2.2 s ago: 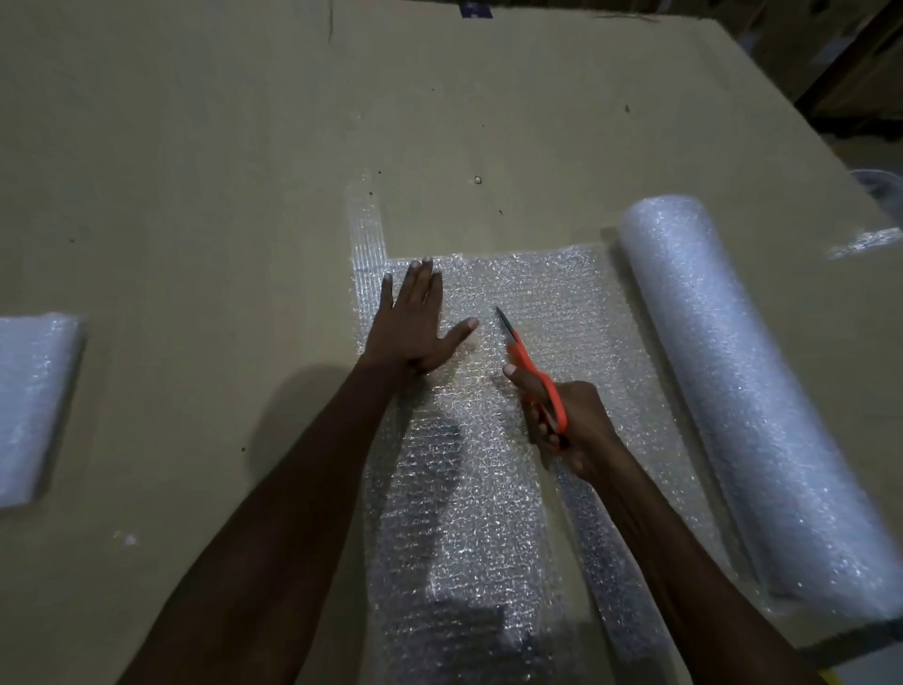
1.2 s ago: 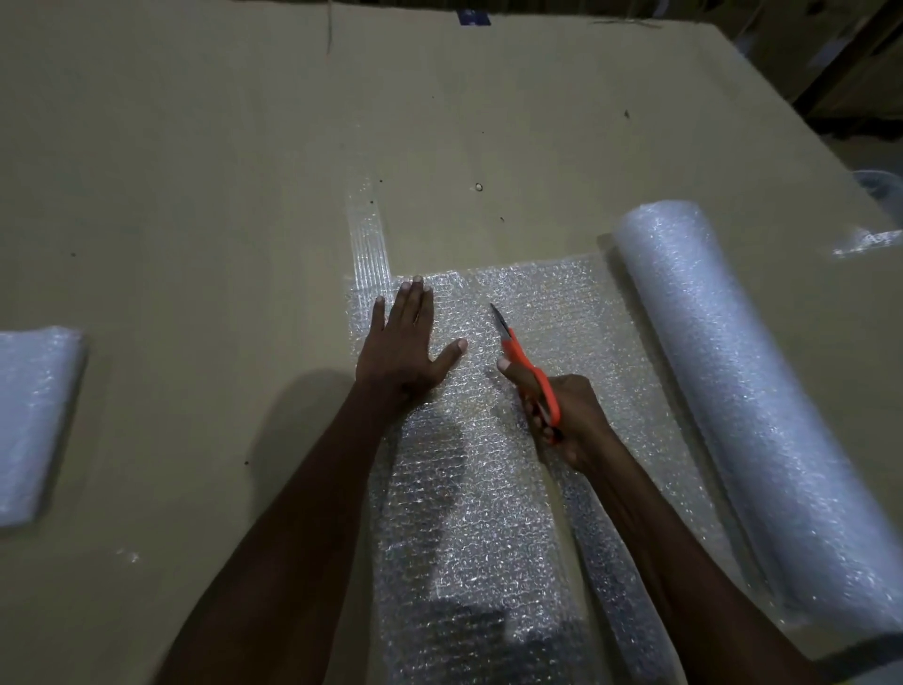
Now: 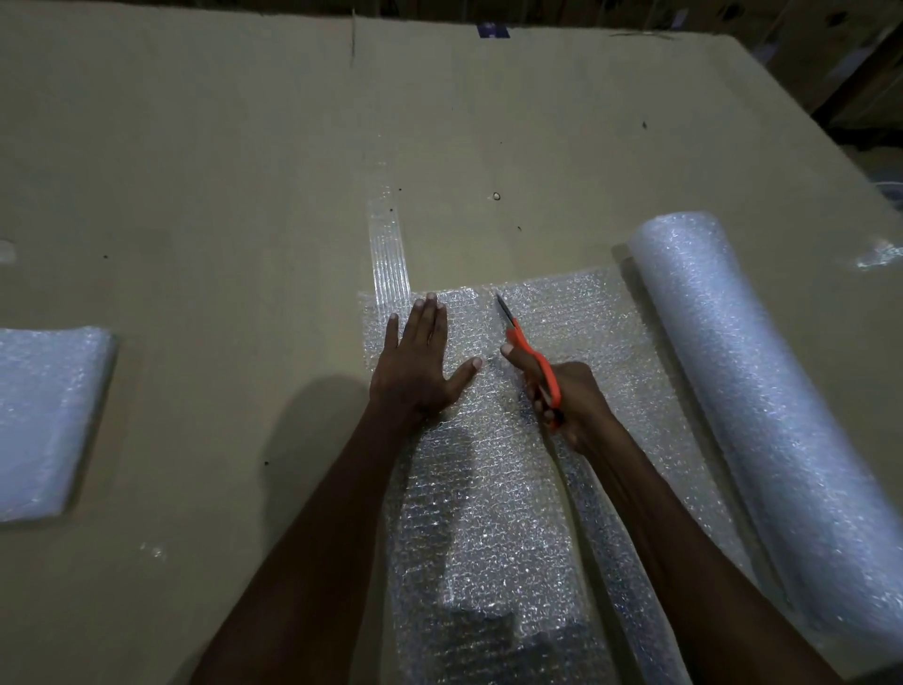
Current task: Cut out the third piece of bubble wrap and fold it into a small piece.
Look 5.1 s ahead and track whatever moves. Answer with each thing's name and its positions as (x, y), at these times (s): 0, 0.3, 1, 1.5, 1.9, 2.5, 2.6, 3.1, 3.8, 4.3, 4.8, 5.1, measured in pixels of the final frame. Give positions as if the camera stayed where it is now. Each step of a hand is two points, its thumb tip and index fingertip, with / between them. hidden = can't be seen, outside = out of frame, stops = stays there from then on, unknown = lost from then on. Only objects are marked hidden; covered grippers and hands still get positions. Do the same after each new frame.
orange-handled scissors: (525, 346) (523, 345) (519, 339) (519, 339) (517, 337) (513, 333) (518, 336) (541, 405) (537, 428) stops
cut piece of bubble wrap: (480, 487) (480, 485) (477, 482) (476, 481) (475, 478) (473, 477) (474, 475) (426, 500) (433, 549) (415, 537) (359, 486) (352, 485)
left hand: (475, 359)/(438, 305) (476, 361)/(437, 307) (475, 362)/(437, 307) (474, 365)/(435, 310) (474, 366)/(435, 310) (473, 367)/(434, 312) (472, 367)/(433, 312) (428, 383)/(386, 327) (421, 583)/(392, 530) (408, 626)/(379, 554) (341, 569)/(325, 498) (336, 574)/(317, 489)
right hand: (503, 350)/(523, 385) (501, 348)/(521, 384) (497, 341)/(518, 373) (499, 346)/(519, 375) (496, 340)/(518, 374) (492, 342)/(512, 368) (498, 347)/(516, 377) (542, 431)/(551, 445) (490, 531)/(495, 507) (442, 631)/(463, 525) (388, 561)/(414, 473) (380, 553)/(410, 468)

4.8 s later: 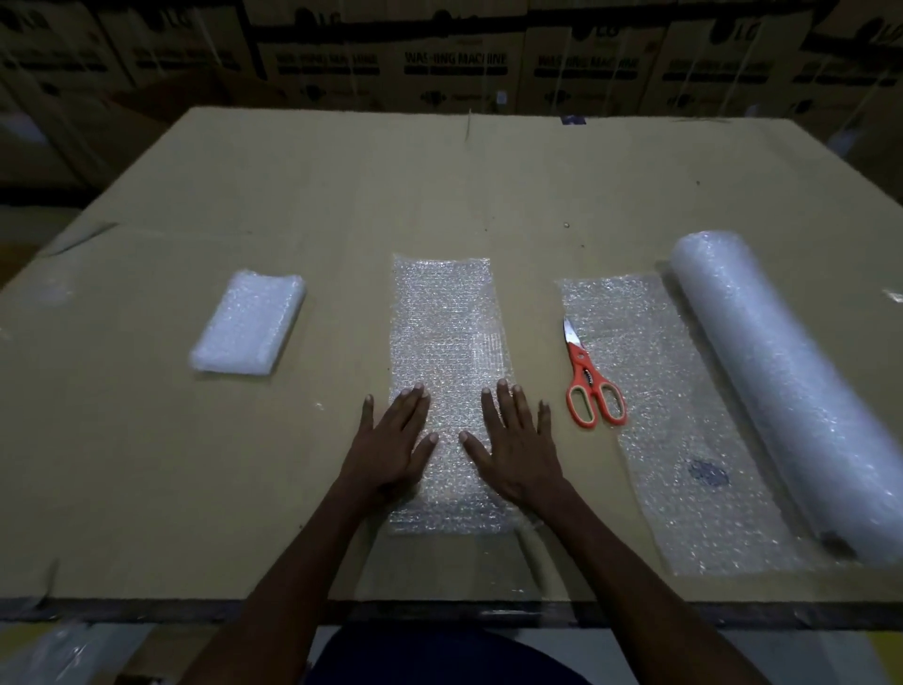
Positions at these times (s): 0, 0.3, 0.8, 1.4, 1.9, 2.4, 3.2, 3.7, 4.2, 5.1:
cut piece of bubble wrap: (450, 384) (446, 379) (445, 394) (441, 384) (431, 349) (429, 325) (428, 316) (426, 315) (426, 313) (425, 322)
left hand: (432, 435)/(424, 396) (431, 428)/(421, 386) (438, 517)/(426, 502) (415, 467)/(413, 460) (379, 345)/(379, 338) (378, 278)/(377, 272) (390, 272)/(385, 254) (410, 322)/(407, 303) (396, 322)/(395, 310) (393, 360)/(399, 357)
right hand: (465, 432)/(488, 388) (460, 427)/(486, 381) (481, 528)/(490, 504) (503, 462)/(497, 445) (490, 342)/(485, 337) (481, 277)/(483, 272) (472, 265)/(484, 255) (423, 324)/(442, 305) (448, 317)/(464, 301) (454, 356)/(458, 363)

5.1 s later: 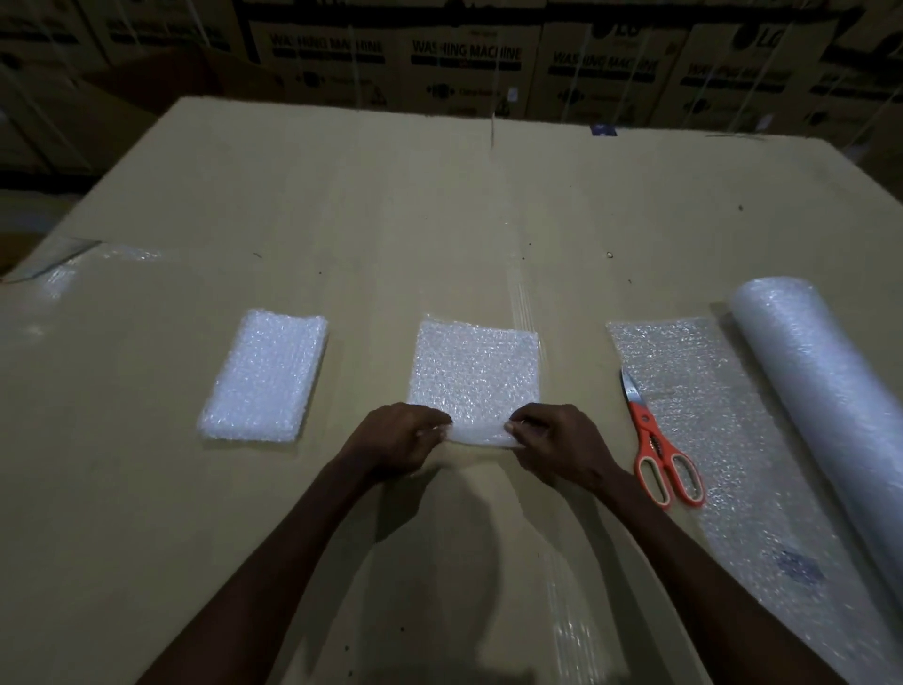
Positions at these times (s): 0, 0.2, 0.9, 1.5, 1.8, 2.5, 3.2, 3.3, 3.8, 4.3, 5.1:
cut piece of bubble wrap: (476, 381) (477, 378) (480, 358) (482, 355) (498, 367) (515, 380) (536, 383) (531, 401) (457, 409) (278, 362) (268, 368)
left hand: (441, 428)/(445, 421) (444, 396)/(441, 389) (432, 336)/(430, 320) (456, 344)/(449, 337) (472, 378)/(453, 373) (485, 395)/(474, 395) (512, 381)/(505, 360) (500, 395)/(501, 376) (424, 402)/(424, 389) (242, 355)/(236, 349) (225, 332)/(222, 309)
right hand: (512, 423)/(513, 429) (527, 403)/(528, 392) (522, 335)/(529, 337) (501, 344)/(512, 334) (491, 367)/(505, 349) (532, 370)/(548, 377) (556, 380)/(560, 369) (549, 397)/(553, 386) (488, 413)/(495, 392) (304, 360)/(321, 349) (300, 346)/(325, 323)

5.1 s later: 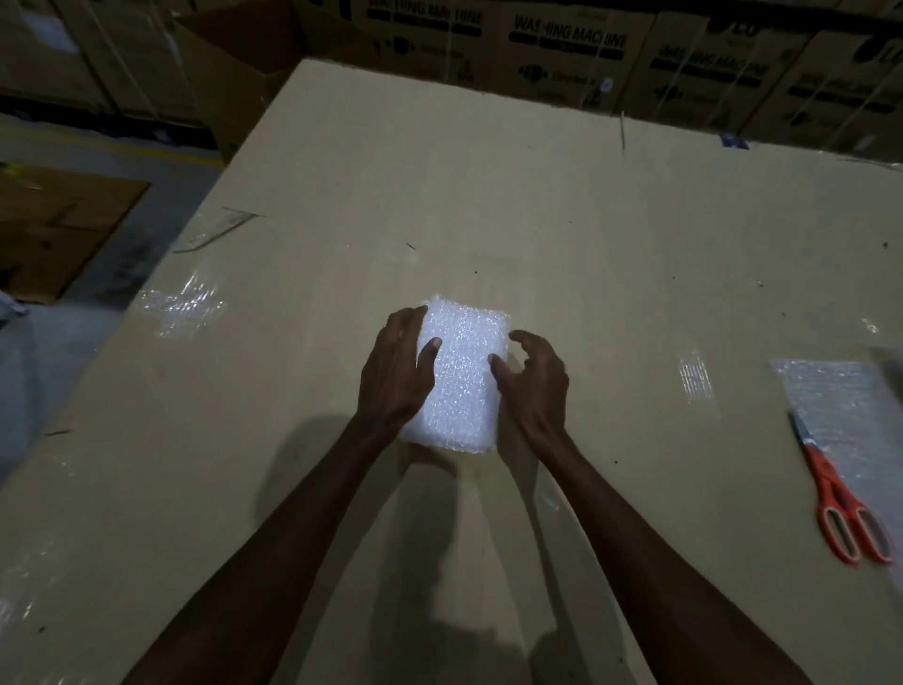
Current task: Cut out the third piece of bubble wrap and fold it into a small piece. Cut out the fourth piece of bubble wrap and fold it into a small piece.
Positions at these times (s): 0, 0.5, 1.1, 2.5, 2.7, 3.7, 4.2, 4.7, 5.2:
left hand: (433, 337)/(419, 310) (435, 379)/(430, 345) (504, 374)/(493, 336) outside/(884, 480) outside/(857, 471) outside/(826, 468) (878, 541)/(810, 464) (883, 539)/(813, 463) (768, 510)/(691, 445)
right hand: (495, 357)/(514, 334) (461, 385)/(483, 345) (564, 395)/(580, 353) outside outside outside outside outside (849, 509)/(849, 473)

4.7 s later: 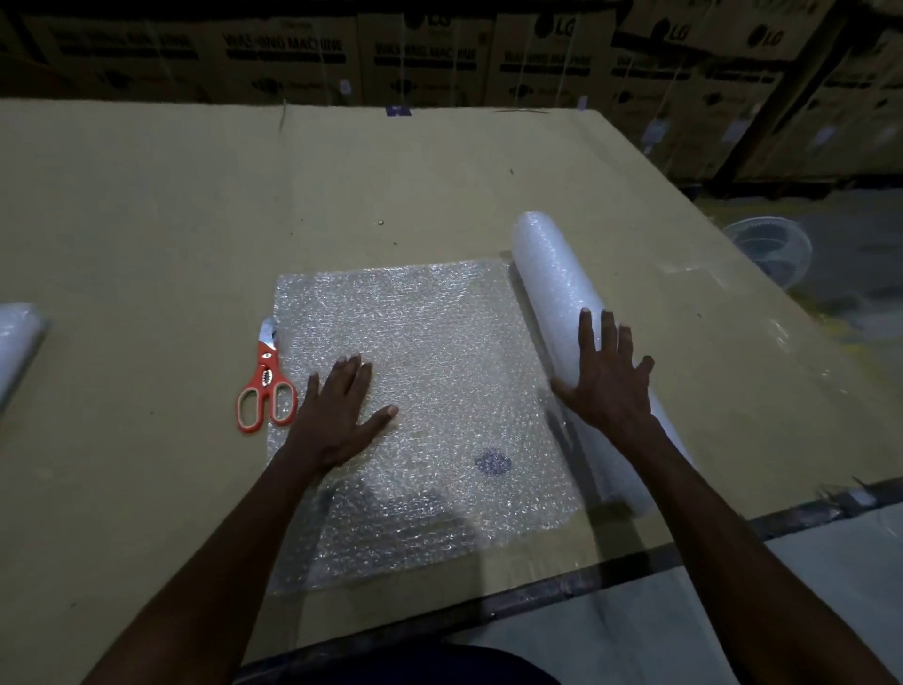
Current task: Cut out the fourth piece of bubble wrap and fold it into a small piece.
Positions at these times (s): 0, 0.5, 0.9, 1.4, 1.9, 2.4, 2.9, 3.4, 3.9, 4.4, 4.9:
orange-handled scissors: (267, 376) (267, 376) (264, 377) (275, 358) (384, 400) (444, 620) outside (461, 665) (453, 664) (446, 649) (444, 625)
left hand: (390, 408)/(367, 362) (250, 412)/(226, 376) (206, 435)/(198, 403) (208, 439)/(201, 403) (278, 464)/(264, 420) (361, 515)/(341, 456) (364, 508)/(341, 454) (370, 486)/(343, 435) stops
right hand: (550, 383)/(589, 314) (339, 390)/(362, 359) (244, 400)/(275, 406) (258, 367)/(263, 377) (355, 453)/(347, 450) (437, 649)/(434, 634) outside (450, 680)/outside (433, 680)/outside outside (425, 653)/outside

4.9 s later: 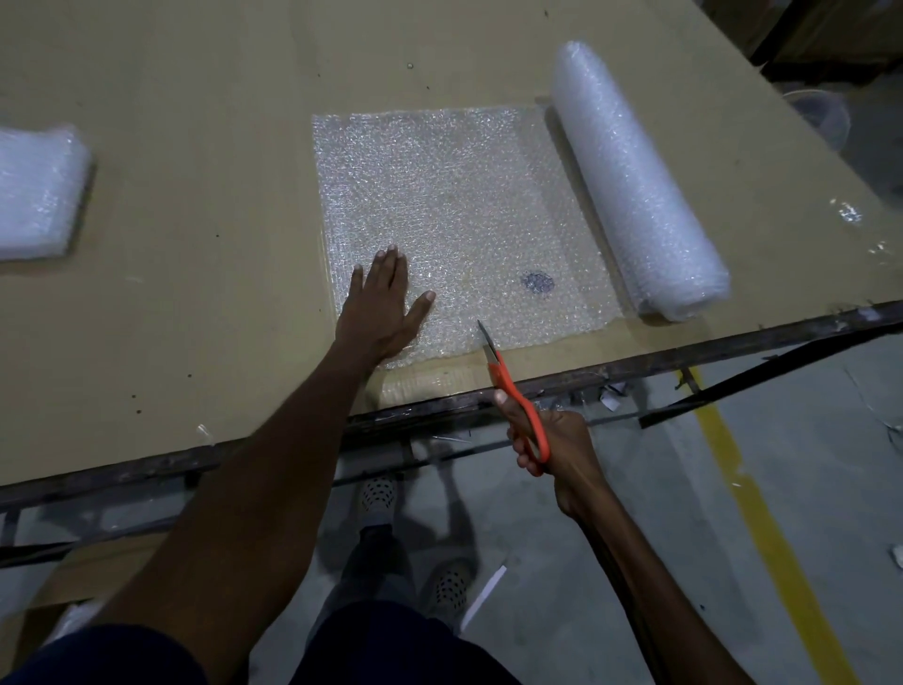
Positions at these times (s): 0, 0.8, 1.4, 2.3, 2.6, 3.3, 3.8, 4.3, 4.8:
orange-handled scissors: (506, 384) (499, 369) (493, 353) (486, 338) (483, 328) (476, 309) (475, 305) (474, 292) (472, 286)
left hand: (427, 295)/(398, 258) (427, 296)/(398, 258) (427, 296)/(398, 258) (427, 297)/(398, 259) (427, 296)/(398, 259) (428, 298)/(398, 260) (428, 300)/(398, 261) (430, 302)/(398, 260) (418, 247)/(396, 216)
right hand: (496, 394)/(505, 432) (486, 379)/(493, 413) (476, 362)/(486, 392) (469, 344)/(486, 380) (468, 332)/(487, 372) (457, 310)/(475, 350) (454, 310)/(480, 347) (454, 296)/(480, 333) (455, 293)/(479, 330)

